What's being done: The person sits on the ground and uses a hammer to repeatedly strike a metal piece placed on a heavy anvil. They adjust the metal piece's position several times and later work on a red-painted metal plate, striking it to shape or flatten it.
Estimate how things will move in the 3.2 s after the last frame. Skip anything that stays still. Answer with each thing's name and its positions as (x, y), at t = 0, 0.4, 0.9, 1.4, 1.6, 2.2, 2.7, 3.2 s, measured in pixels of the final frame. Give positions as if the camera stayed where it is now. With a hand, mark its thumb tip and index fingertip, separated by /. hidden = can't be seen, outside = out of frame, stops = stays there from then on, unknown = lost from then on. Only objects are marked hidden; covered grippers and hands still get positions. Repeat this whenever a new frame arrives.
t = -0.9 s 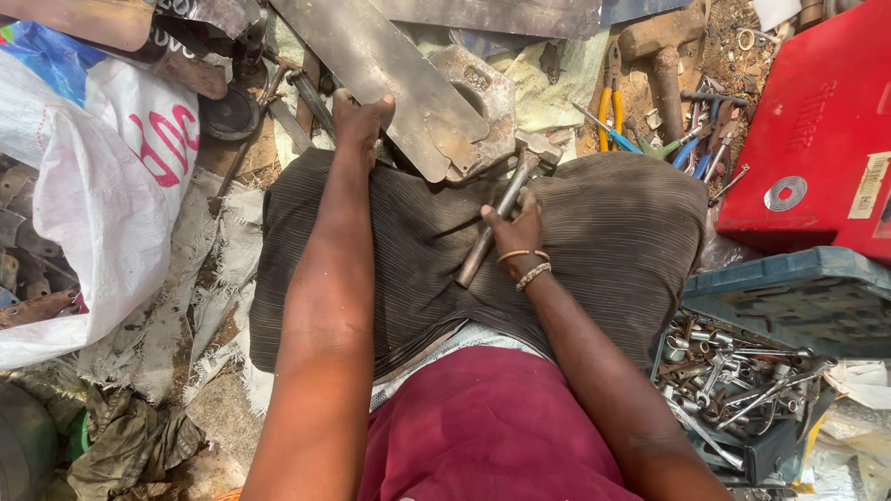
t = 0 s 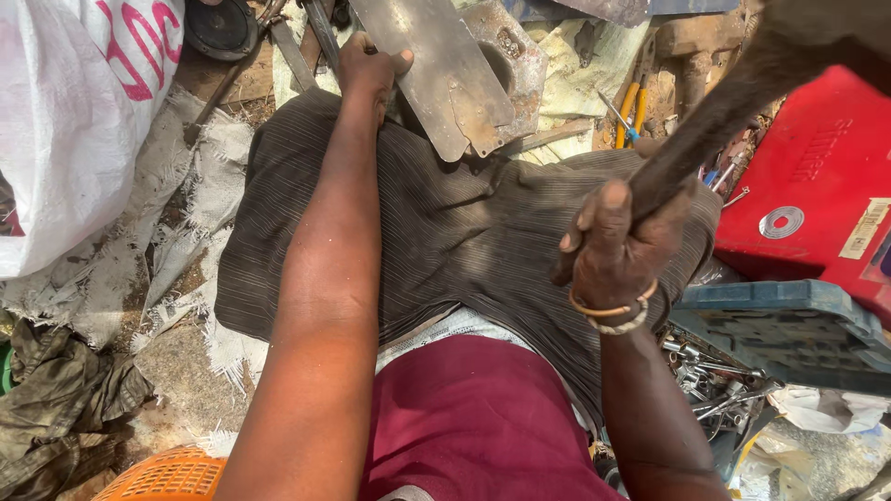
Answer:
ball-peen hammer with metal handle: (724, 111) (534, 126) (487, 151) (553, 135) (543, 143) (515, 170) (811, 185) (540, 106)
long grey metal plate: (436, 65) (423, 60) (419, 62) (431, 72) (429, 73) (434, 80) (422, 77) (428, 57)
left hand: (407, 61)/(387, 59) (400, 56)/(380, 43) (404, 51)/(373, 48) (399, 54)/(373, 48) (397, 54)/(356, 39) (399, 58)/(372, 49) (405, 70)/(349, 35) (410, 57)/(349, 17)
right hand: (609, 196)/(630, 159) (519, 210)/(527, 204) (490, 205)/(498, 218) (505, 166)/(514, 174) (528, 218)/(538, 233) (497, 224)/(505, 238) (795, 204)/(752, 205) (528, 190)/(534, 208)

